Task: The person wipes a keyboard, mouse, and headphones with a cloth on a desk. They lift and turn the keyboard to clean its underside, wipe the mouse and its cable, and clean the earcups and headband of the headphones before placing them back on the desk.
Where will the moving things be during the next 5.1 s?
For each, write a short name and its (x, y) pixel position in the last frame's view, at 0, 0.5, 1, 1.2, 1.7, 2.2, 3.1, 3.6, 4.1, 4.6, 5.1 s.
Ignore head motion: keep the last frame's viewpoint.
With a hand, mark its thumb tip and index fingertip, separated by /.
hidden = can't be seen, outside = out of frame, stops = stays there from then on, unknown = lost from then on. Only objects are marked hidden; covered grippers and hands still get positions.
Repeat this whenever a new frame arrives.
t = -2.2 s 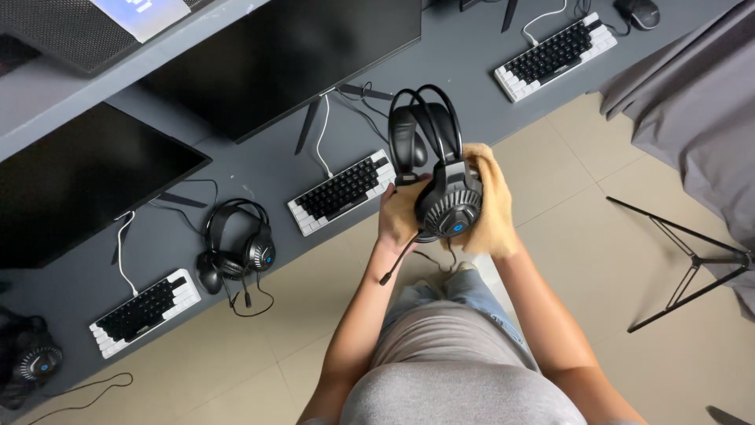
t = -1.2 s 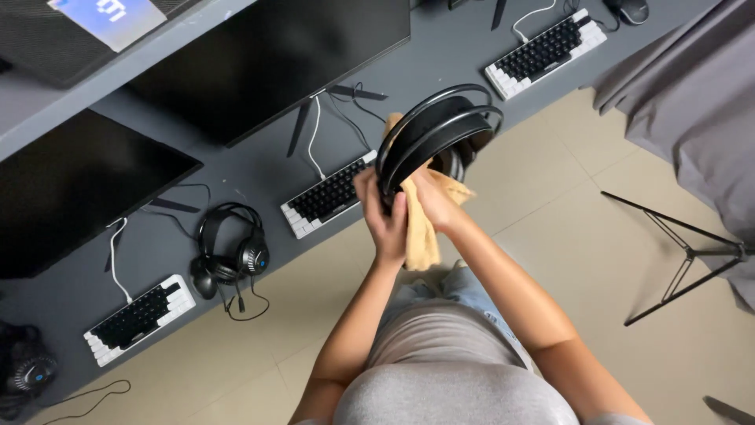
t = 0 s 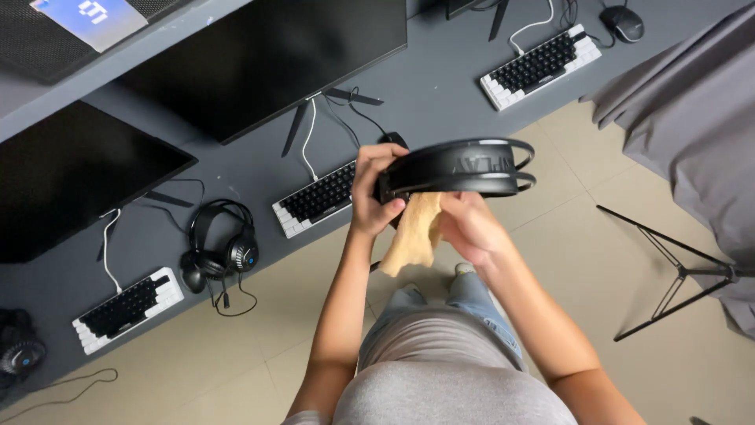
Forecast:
black headset with microphone: (454, 169) (368, 148) (229, 199) (174, 230) (64, 275) hidden hidden (151, 256) (247, 231) (94, 331) (253, 241)
tan cleaning cloth: (415, 230) (393, 208) (408, 204) (421, 169) (374, 197) (388, 194) (399, 220) (422, 203) (377, 237) (396, 213) (408, 253)
left hand: (407, 203)/(401, 160) (350, 183)/(357, 169) (363, 212)/(356, 211) (371, 221)/(358, 223) (391, 244)/(364, 217) (390, 241)/(373, 236) (390, 246)/(368, 241) (369, 229)/(355, 223) (330, 215)/(343, 205) (379, 232)/(373, 236) (299, 237)/(295, 238)
right hand: (434, 195)/(423, 183) (390, 217)/(384, 196) (416, 191)/(415, 177) (403, 211)/(400, 184) (386, 238)/(371, 231) (398, 192)/(386, 180) (400, 211)/(396, 214) (442, 182)/(418, 182) (385, 269)/(379, 257) (386, 176)/(374, 182) (404, 239)/(392, 244)

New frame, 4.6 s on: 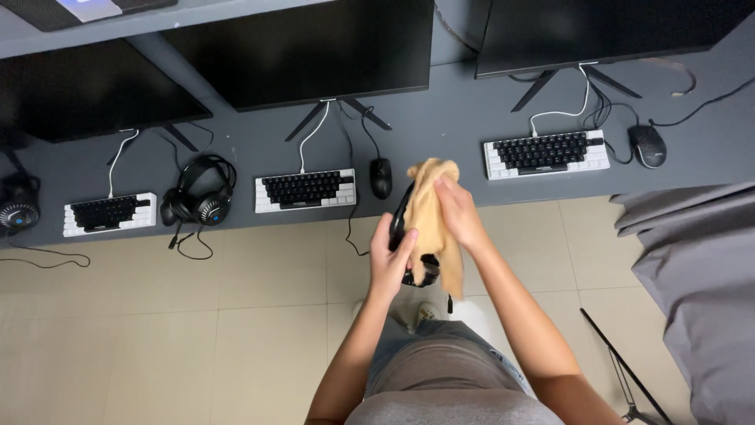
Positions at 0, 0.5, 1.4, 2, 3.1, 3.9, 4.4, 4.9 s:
black headset with microphone: hidden (385, 201) (440, 199) (375, 129) (403, 60) stops
tan cleaning cloth: (434, 218) (426, 260) (451, 244) (437, 221) (408, 230) (393, 193) (390, 194) (402, 190)
black wired mouse: (380, 177) (380, 177) (380, 177) (380, 177) (381, 143) (361, 148) (377, 147) (389, 146)
left hand: (416, 230)/(407, 232) (343, 207)/(339, 206) (363, 211)/(368, 204) (411, 206)/(372, 182) (401, 187)/(383, 156) (390, 221)/(383, 173) (371, 180)/(365, 167) (380, 171)/(398, 174)
right hand: (439, 181)/(424, 182) (429, 245)/(414, 245) (453, 239)/(435, 221) (444, 189)/(433, 189) (408, 238)/(404, 229) (387, 189)/(389, 180) (385, 174)/(383, 173) (394, 179)/(404, 180)

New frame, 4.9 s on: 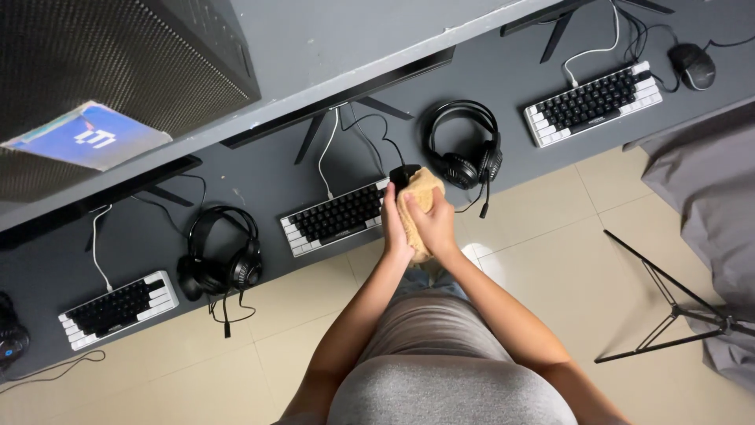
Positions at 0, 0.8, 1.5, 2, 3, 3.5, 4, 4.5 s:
tan cleaning cloth: (419, 203) (392, 199) (391, 183) (376, 145) (399, 194) (417, 218) (464, 217) (577, 170)
black wired mouse: (403, 183) (396, 261) (376, 221) (346, 185) (374, 215) (379, 175) (369, 166) (369, 166)
black and white keyboard: (592, 104) (592, 104) (592, 104) (592, 104) (592, 104) (592, 104) (592, 104) (533, 102)
left hand: (388, 187)/(407, 183) (412, 225)/(412, 214) (381, 197)/(376, 192) (367, 174)/(371, 175) (376, 200)/(380, 199) (391, 163)/(375, 154) (392, 151)/(381, 133) (470, 162)/(459, 129)
right hand: (408, 196)/(417, 191) (400, 198)/(390, 202) (381, 172)/(378, 180) (373, 110)/(353, 93) (394, 195)/(403, 206) (421, 206)/(412, 214) (472, 206)/(466, 181) (615, 155)/(583, 136)

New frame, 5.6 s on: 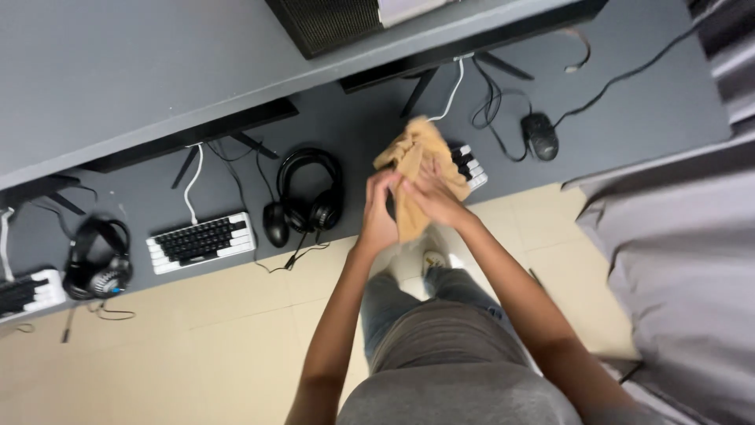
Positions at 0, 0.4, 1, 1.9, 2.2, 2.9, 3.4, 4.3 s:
tan cleaning cloth: (420, 168) (426, 175) (439, 179) (425, 175) (446, 162) (463, 165) (468, 138) (416, 196)
black and white keyboard: (441, 179) (421, 185) (417, 193) (415, 191) (415, 194) (399, 189) (413, 170) (395, 188)
left hand: (421, 213)/(395, 174) (425, 221)/(378, 163) (419, 243)/(376, 190) (397, 222)/(376, 187) (403, 226)/(381, 190) (357, 217)/(340, 195) (380, 220)/(380, 208) (382, 179)/(370, 160)
right hand: (404, 184)/(400, 161) (398, 179)/(397, 161) (433, 192)/(436, 188) (413, 184)/(412, 176) (435, 146)/(433, 146) (461, 150)/(453, 149) (446, 147)/(453, 137) (411, 229)/(415, 203)

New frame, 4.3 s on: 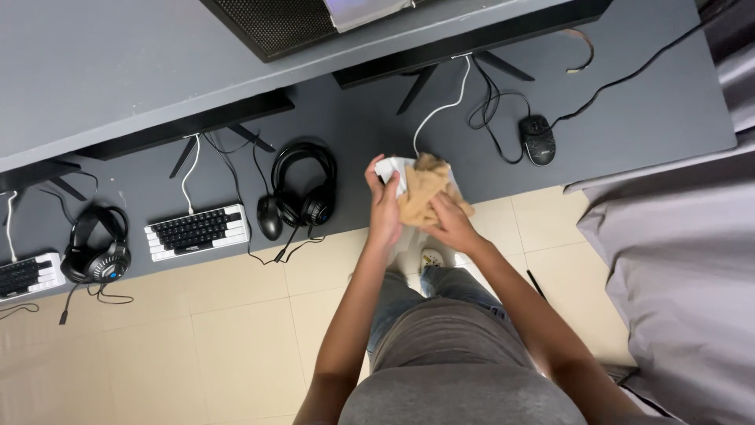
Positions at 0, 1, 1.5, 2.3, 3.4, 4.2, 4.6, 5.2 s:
tan cleaning cloth: (427, 192) (436, 194) (493, 191) (488, 206) (451, 153) (448, 104) (422, 141) (410, 149)
black and white keyboard: (410, 183) (419, 178) (459, 167) (420, 187) (425, 171) stops
left hand: (395, 174)/(382, 156) (411, 168)/(397, 148) (450, 214)/(431, 158) (410, 214)/(423, 165) (449, 118)/(446, 121) (425, 136)/(424, 137) (410, 115)/(409, 110) (388, 91)/(391, 92)
right hand: (421, 226)/(425, 200) (419, 224)/(421, 203) (483, 195)/(486, 203) (490, 215)/(489, 213) (462, 103)/(448, 102) (475, 64)/(457, 60) (410, 151)/(402, 140) (400, 150)/(401, 146)

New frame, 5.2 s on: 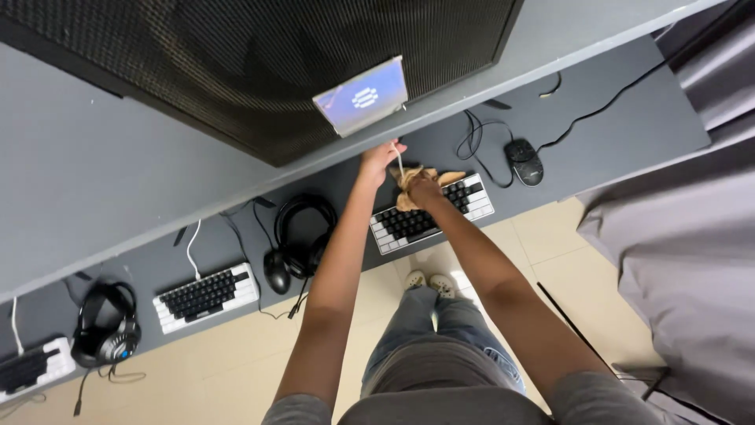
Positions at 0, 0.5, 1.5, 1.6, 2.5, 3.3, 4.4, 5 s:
tan cleaning cloth: (418, 185) (428, 174) (556, 198) (535, 185) (447, 178) (431, 177) (457, 184) (496, 198)
black wired mouse with silver trim: (524, 162) (524, 162) (486, 195) (484, 201) hidden (464, 201) (475, 208) (497, 240)
left hand: (391, 138)/(394, 137) (381, 151)/(379, 146) (448, 190)/(450, 183) (441, 192)/(445, 190) (488, 217)/(486, 204) (409, 155)/(406, 153) (446, 163)/(446, 166) (441, 159)/(441, 149)
right hand: (408, 189)/(408, 184) (435, 174)/(430, 167) (571, 184)/(545, 179) (555, 165)/(529, 162) (411, 146)/(397, 149) (426, 169)/(417, 167) (463, 178)/(456, 175) (505, 189)/(492, 180)

